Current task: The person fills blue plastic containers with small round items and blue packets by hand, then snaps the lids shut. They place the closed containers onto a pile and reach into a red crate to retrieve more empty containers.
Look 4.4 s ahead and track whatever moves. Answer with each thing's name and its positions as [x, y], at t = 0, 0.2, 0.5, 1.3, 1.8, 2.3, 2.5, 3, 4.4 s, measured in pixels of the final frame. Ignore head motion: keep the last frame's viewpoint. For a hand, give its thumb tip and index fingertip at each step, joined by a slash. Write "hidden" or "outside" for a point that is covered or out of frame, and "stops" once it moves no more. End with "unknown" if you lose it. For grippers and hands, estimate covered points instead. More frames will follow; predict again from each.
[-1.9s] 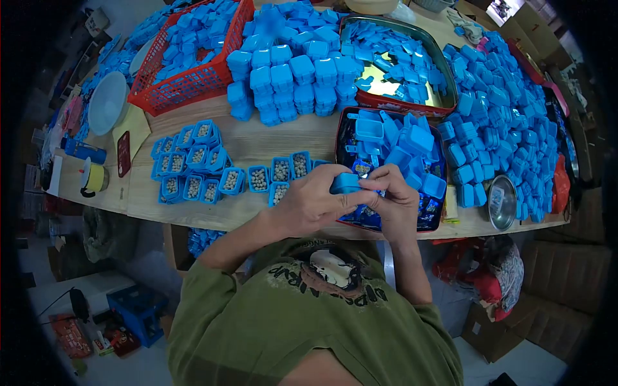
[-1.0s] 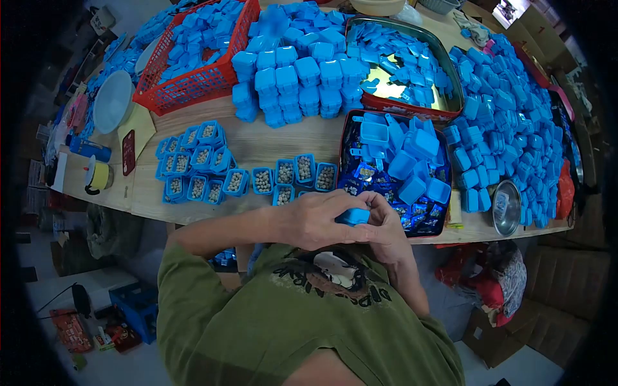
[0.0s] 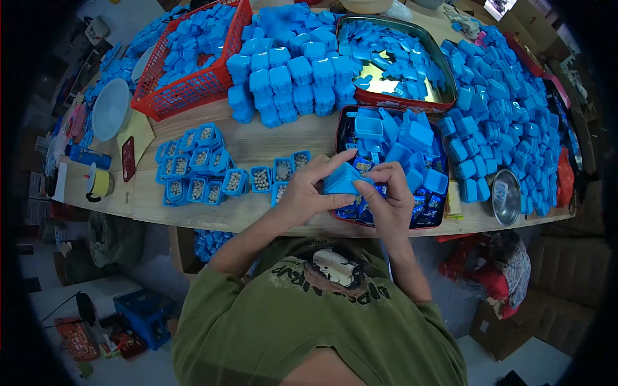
closed blue plastic container: [343, 180] [347, 190] [350, 195] [345, 205] [343, 194] [331, 182] [307, 128] [310, 121] [306, 124]
blue container of round beads: [301, 161] [301, 161] [301, 161] [301, 161] [301, 161] [301, 161] [301, 161] [301, 161] [335, 166]
left hand: [351, 202]/[351, 154] [357, 204]/[361, 165] [355, 216]/[378, 207] [343, 224]/[365, 224] [346, 221]/[366, 200] [339, 207]/[351, 164] [315, 139]/[306, 107] [315, 133]/[305, 116] [337, 184]/[332, 143]
right hand: [357, 187]/[366, 175] [363, 189]/[373, 182] [363, 215]/[363, 181] [354, 223]/[358, 188] [353, 209]/[352, 177] [350, 186]/[349, 171] [355, 184]/[355, 160] [372, 186]/[376, 171] [366, 134]/[382, 116]

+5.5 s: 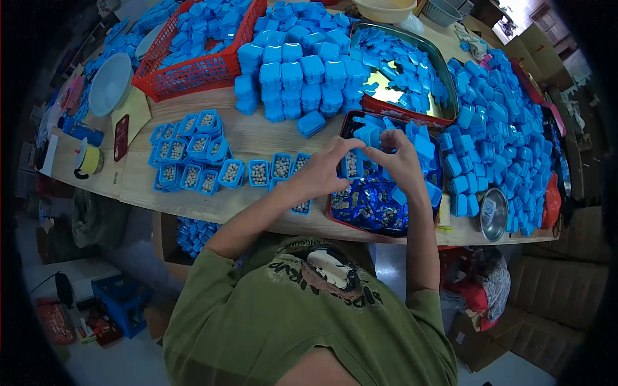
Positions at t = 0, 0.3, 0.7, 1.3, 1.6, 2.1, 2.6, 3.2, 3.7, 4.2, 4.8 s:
blue container of round beads: [351, 165] [352, 161] [350, 162] [346, 158] [346, 159] [332, 156] [310, 158] [296, 158] [258, 129] [248, 116] [260, 123]
blue plastic insert cup: hidden hidden hidden hidden hidden hidden hidden [355, 65] [283, 52] [270, 98] [274, 124]
empty blue plastic cup: [373, 138] [382, 130] [378, 130] [358, 151] [360, 153] [375, 121] [370, 114] [351, 60] [277, 46] [266, 89] outside
left hand: [348, 183]/[362, 144] [352, 176]/[359, 133] [353, 180]/[352, 134] [352, 173]/[349, 134] [353, 174]/[350, 135] [339, 173]/[333, 136] [324, 180]/[315, 142] [311, 181]/[304, 145] [282, 155]/[264, 119] [281, 131]/[251, 102] [286, 142]/[265, 112]
right hand: [365, 150]/[377, 142] [380, 138]/[392, 135] [375, 141]/[391, 133] [356, 161]/[366, 152] [366, 158]/[365, 153] [370, 133]/[389, 121] [373, 114]/[383, 105] [371, 56]/[350, 60] [282, 44]/[289, 46] [261, 108]/[279, 87] [263, 6]/outside

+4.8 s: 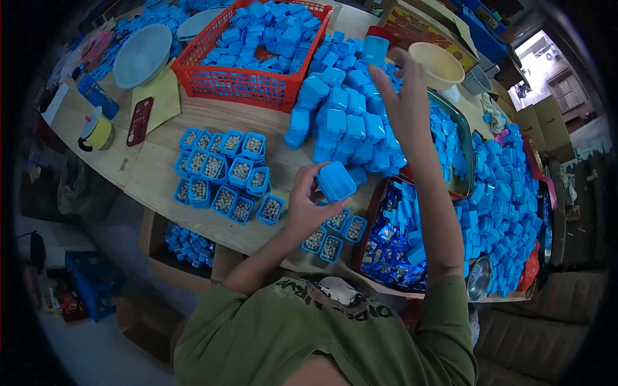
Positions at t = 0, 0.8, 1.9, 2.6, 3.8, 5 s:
blue container of round beads: [334, 184] [368, 217] [364, 225] [375, 237] stops
blue plastic insert cup: [337, 181] [372, 214] [365, 223] [376, 235] stops
left hand: [345, 203]/[329, 166] [363, 226]/[370, 194] [369, 243]/[371, 208] [374, 255]/[382, 221] stops
right hand: [375, 66]/[411, 49] [365, 231]/[384, 210] [369, 250]/[375, 240] [386, 236]/[395, 231] [398, 242]/[403, 239] [372, 279]/[369, 267]

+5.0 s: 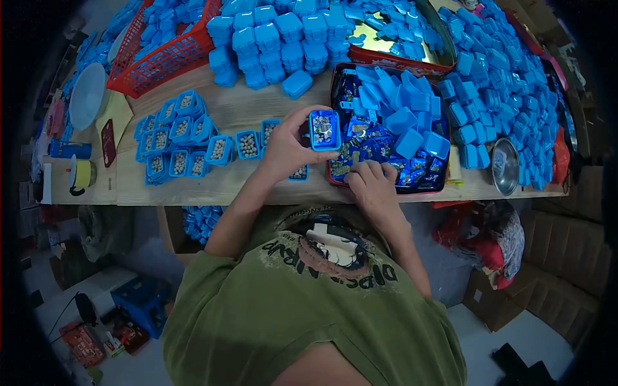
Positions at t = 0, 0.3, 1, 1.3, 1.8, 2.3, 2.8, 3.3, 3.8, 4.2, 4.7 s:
blue container of round beads: [324, 131] [320, 139] [335, 155] [340, 160] [341, 150] [336, 141] [329, 140] [327, 137] [334, 136] [337, 142] [337, 145]
blue plastic insert cup: [324, 129] [320, 137] [336, 152] [341, 158] [343, 148] [336, 139] [330, 137] [328, 135] hidden hidden hidden
blue foil packet: [324, 128] [319, 136] [335, 151] hidden hidden hidden hidden hidden hidden hidden hidden
blue foil packet: hidden hidden [355, 156] [344, 155] [343, 149] [335, 138] [329, 139] [327, 135] hidden hidden hidden
left hand: [336, 157]/[327, 111] [332, 164]/[322, 118] [341, 179]/[340, 133] [345, 183]/[345, 136] [340, 170]/[342, 124] [346, 164]/[332, 118] [343, 164]/[325, 116] [341, 161]/[323, 115] [346, 163]/[327, 115] [346, 167]/[331, 117] [341, 168]/[331, 120]
right hand: [356, 187]/[344, 174] [347, 198]/[335, 187] [359, 172]/[358, 161] [345, 160]/[347, 138] [349, 157]/[349, 143] [400, 122]/[409, 112] [379, 74]/[386, 67] [380, 66]/[388, 67] [335, 100]/[339, 106] [335, 107]/[343, 113] [332, 117]/[344, 114]

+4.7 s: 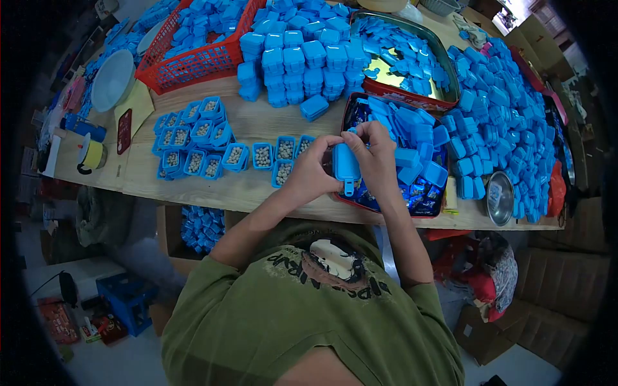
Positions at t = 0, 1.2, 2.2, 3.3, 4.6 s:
blue container of round beads: [346, 164] [340, 151] [338, 154] [354, 163] [353, 190]
blue plastic lid with tab: [347, 161] [340, 147] [338, 150] [358, 157] [355, 185]
left hand: [347, 185]/[343, 142] [326, 134]/[335, 122] [338, 145]/[338, 121] [330, 133]/[355, 131] [353, 187]/[352, 152]
right hand: [345, 138]/[355, 137] [342, 159]/[345, 145] [332, 170]/[345, 146] [352, 182]/[372, 162] [350, 209]/[364, 184]

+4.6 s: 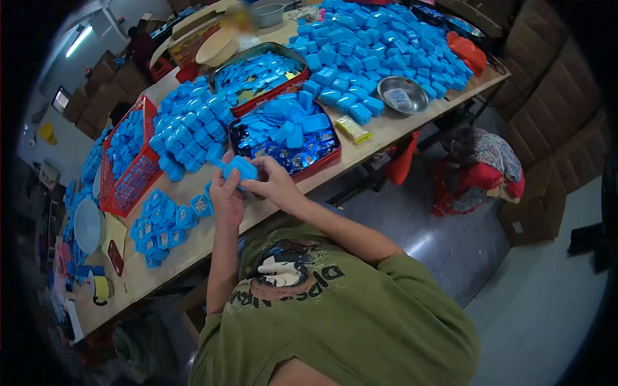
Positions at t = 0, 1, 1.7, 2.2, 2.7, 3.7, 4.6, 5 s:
blue container of round beads: [240, 173] [232, 163] [232, 156] [239, 165] [234, 159] [226, 165] [232, 163] [208, 143]
blue plastic lid with tab: [239, 169] [231, 160] [231, 154] [237, 159] [233, 157] [230, 164] [231, 160] [208, 140]
left hand: [231, 168]/[228, 153] [243, 175]/[243, 156] [242, 168]/[242, 150] [245, 170]/[242, 145] [243, 171]/[241, 150] [233, 174]/[228, 151] [239, 175]/[241, 159] [215, 146]/[212, 129]
right hand: [244, 185]/[248, 165] [242, 169]/[239, 157] [238, 155]/[239, 149] [238, 160]/[243, 144] [234, 159]/[237, 154] [234, 165]/[231, 154] [239, 163]/[239, 158] [229, 149]/[231, 146]

